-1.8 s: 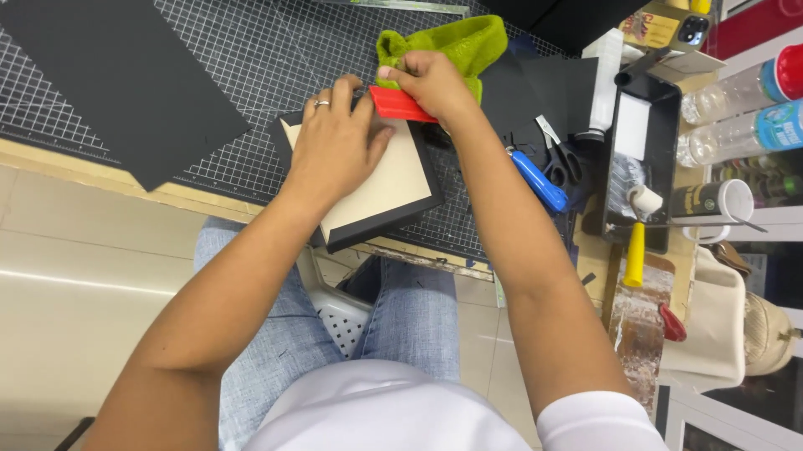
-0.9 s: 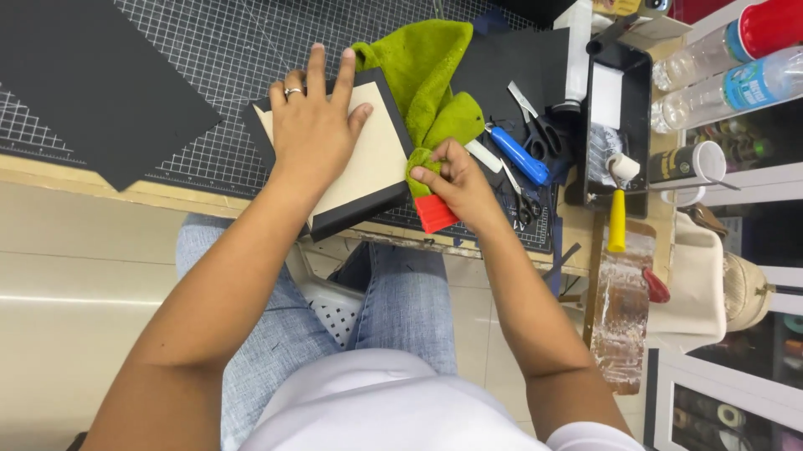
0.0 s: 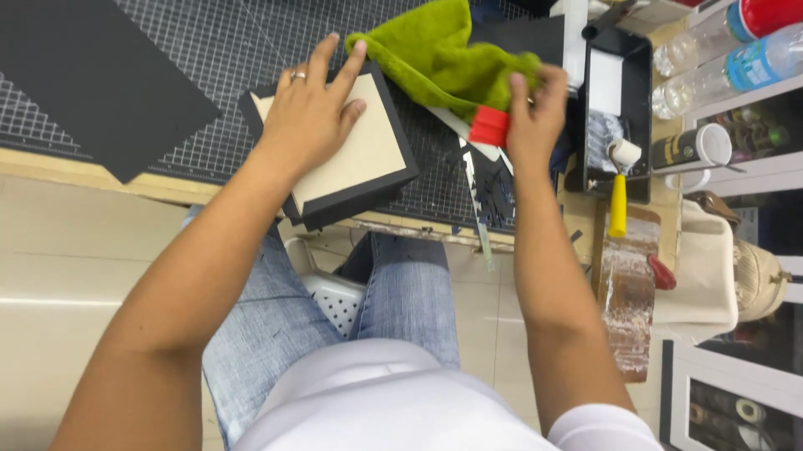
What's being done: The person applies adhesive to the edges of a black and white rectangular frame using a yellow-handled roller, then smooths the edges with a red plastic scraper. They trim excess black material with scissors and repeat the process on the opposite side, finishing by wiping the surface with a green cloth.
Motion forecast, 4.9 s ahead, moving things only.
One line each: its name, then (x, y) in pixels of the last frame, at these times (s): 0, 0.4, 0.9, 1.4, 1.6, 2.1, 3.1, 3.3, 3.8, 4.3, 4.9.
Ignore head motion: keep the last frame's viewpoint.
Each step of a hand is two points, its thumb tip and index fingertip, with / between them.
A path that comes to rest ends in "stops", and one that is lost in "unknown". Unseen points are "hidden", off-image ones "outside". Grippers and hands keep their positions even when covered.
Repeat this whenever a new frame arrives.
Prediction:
red plastic scraper: (491, 127) (441, 174) (401, 140) (402, 133) (406, 181) (410, 202) (423, 88) (418, 102) (395, 85) (417, 72) (421, 241)
left hand: (363, 102)/(361, 42) (369, 111)/(356, 62) (368, 108)/(357, 67) (368, 107)/(359, 67) (370, 109)/(361, 68) (371, 108)/(361, 67) (372, 109)/(368, 71) stops
right hand: (515, 76)/(528, 73) (436, 183)/(449, 138) (415, 150)/(403, 122) (416, 140)/(404, 114) (422, 182)/(407, 166) (427, 200)/(414, 185) (421, 98)/(435, 65) (417, 114)/(431, 82) (412, 105)/(404, 82) (433, 92)/(426, 68) (439, 248)/(422, 238)

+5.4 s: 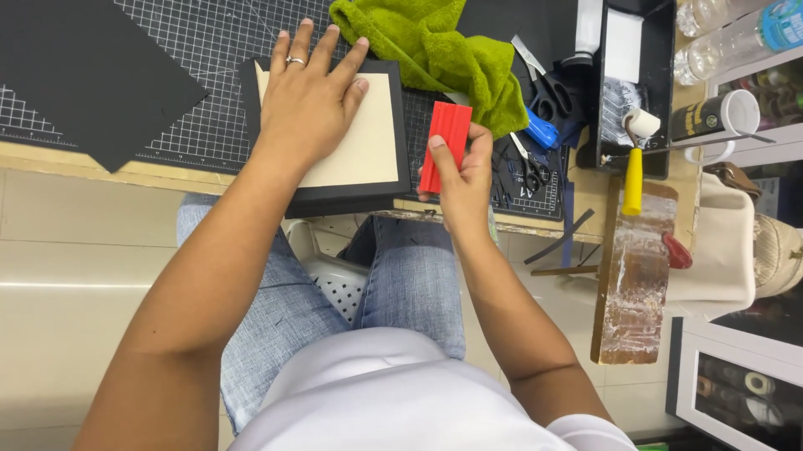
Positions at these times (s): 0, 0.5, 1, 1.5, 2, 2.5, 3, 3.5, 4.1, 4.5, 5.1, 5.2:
red plastic scraper: (445, 145) (433, 149) (425, 33) (413, 129) (393, 69) (384, 64) (398, 60) (400, 107) (406, 180) (403, 175) (395, 36) (424, 11)
right hand: (436, 139)/(454, 132) (423, 142)/(439, 137) (415, 29)/(432, 26) (425, 132)/(420, 113) (413, 73)/(403, 59) (412, 66)/(396, 57) (411, 68)/(402, 39) (416, 114)/(405, 90) (431, 177)/(410, 167) (433, 175)/(409, 163) (406, 41)/(395, 20) (427, 21)/outside

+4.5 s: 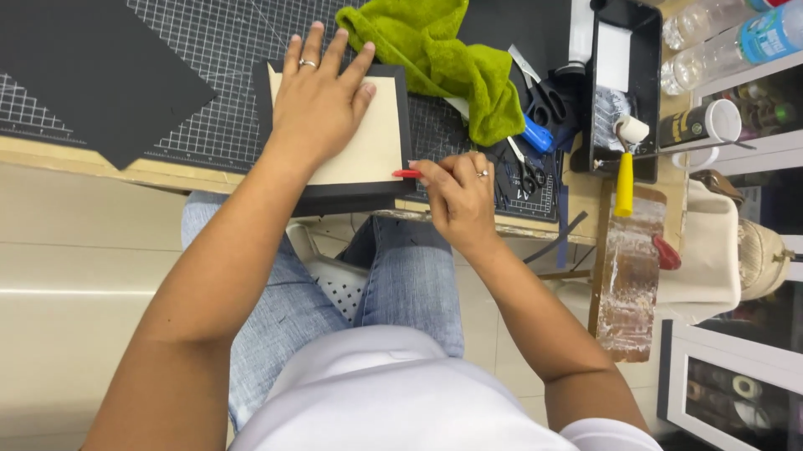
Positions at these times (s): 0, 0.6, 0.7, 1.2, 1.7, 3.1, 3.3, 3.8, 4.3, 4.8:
black box with cream panel: (335, 135) (335, 133) (335, 138) (326, 131) (353, 137) (346, 151) (347, 153) (343, 155) (338, 117) (332, 115)
red plastic scraper: (409, 174) (401, 43) (429, 20) (360, 67) (469, 182) (399, 75) (427, 157) (432, 174) stops
small black scissors: (524, 168) (524, 168) (524, 168) (524, 168) (524, 168) (524, 168) (524, 168) (524, 168) (529, 171) (555, 185)
left hand: (374, 85)/(371, 42) (373, 87)/(369, 42) (370, 91)/(372, 46) (297, 192)/(164, 124) (332, 76)/(401, 30) (379, 120)/(375, 99) (383, 115)/(371, 106) (445, 134)/(399, 104) (355, 183)/(362, 166) (373, 160)/(366, 155)
right hand: (437, 174)/(414, 163) (412, 48)/(401, 28) (432, 30)/outside (345, 92)/(377, 79) (431, 188)/(444, 191) (404, 94)/(401, 69) (430, 169)/(425, 146) (435, 169)/(455, 134) (529, 183)/(541, 184) (551, 206)/(566, 202)

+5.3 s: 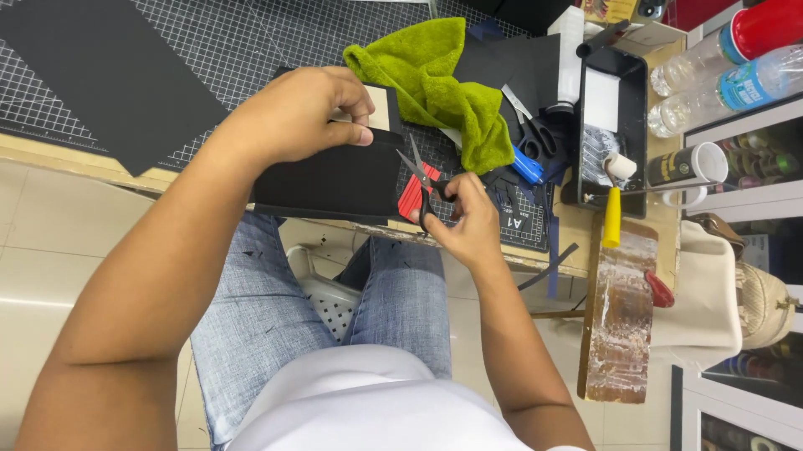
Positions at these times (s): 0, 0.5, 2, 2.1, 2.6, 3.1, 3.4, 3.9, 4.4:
black box with cream panel: (330, 148) (328, 146) (342, 134) (347, 137) (352, 146) (338, 149) (338, 150) (352, 155) (362, 155)
small black scissors: (425, 182) (416, 159) (525, 205) (527, 205) (513, 206) stops
yellow-handled roller: (615, 200) (615, 200) (615, 200) (615, 200) (615, 200) (615, 200) (615, 200) (630, 183) (609, 155)
left hand: (367, 139)/(357, 133) (367, 131)/(353, 124) (405, 150)/(402, 146) (376, 113)/(371, 106) (319, 117)/(291, 75) (384, 171)/(395, 140) (418, 142)/(425, 103) (404, 94)/(394, 96) (404, 80)/(397, 86)
right hand: (420, 212)/(448, 201) (412, 188)/(443, 175) (519, 225)/(528, 220) (524, 225)/(531, 216) (409, 199)/(415, 170) (406, 160)/(404, 163) (543, 179)/(548, 177) (629, 198)/(637, 188) (607, 169)/(614, 157)

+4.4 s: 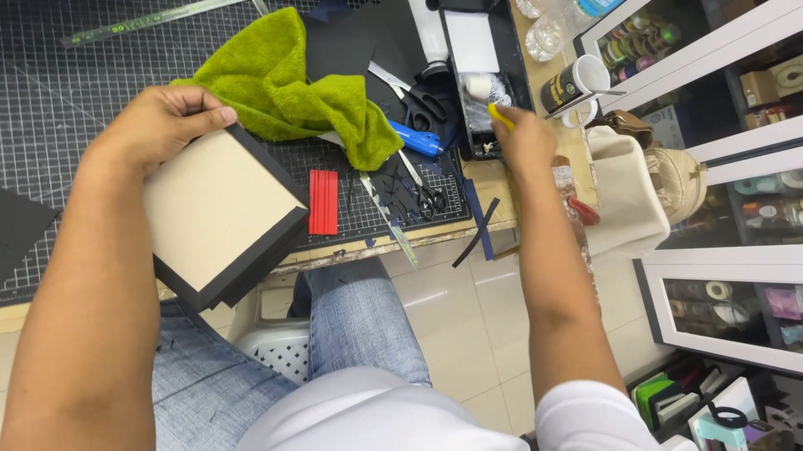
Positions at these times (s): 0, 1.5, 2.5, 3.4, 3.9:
yellow-handled roller: (492, 108) (260, 179) (218, 150) (236, 192) (263, 214)
left hand: (234, 115)/(229, 124) (169, 76)/(190, 75) (146, 71)/(172, 77) (135, 73)/(178, 59) (185, 75)/(195, 50)
right hand: (495, 122)/(498, 107) (314, 196)/(300, 168) (286, 165)/(275, 134) (308, 205)/(294, 175) (331, 223)/(317, 191)

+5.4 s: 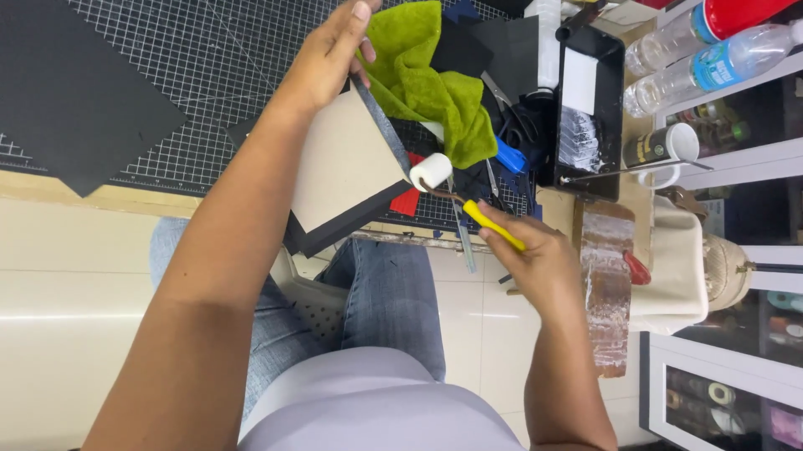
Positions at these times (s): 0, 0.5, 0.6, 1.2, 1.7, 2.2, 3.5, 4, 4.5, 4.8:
black box with cream panel: (339, 167) (344, 163) (345, 162) (341, 162) (321, 153) (321, 153) (324, 163) stops
red plastic scraper: (408, 193) (408, 193) (408, 193) (408, 193) (408, 193) (408, 193) (407, 178) (422, 150) (355, 88) (366, 98)
green cloth: (427, 81) (427, 81) (427, 81) (427, 81) (427, 81) (390, 47) (414, 29) stops
yellow-handled roller: (467, 204) (470, 190) (466, 187) (494, 184) (589, 167) stops
left hand: (361, 10)/outside (364, 11)/outside (365, 8)/(389, 0) (369, 15)/(389, 0) (434, 189)/(457, 144) (417, 44)/(451, 51) (357, 141)/(358, 118) (354, 145)/(353, 122) (352, 149)/(350, 125) (352, 146)/(347, 121)
right hand: (483, 238)/(484, 205) (485, 226)/(490, 193) (481, 221)/(482, 191) (505, 216)/(516, 188) (581, 186)/(593, 174) (442, 110)/(457, 116) (403, 200)/(421, 188) (422, 166)/(430, 156) (374, 104)/(359, 84) (377, 114)/(369, 99)

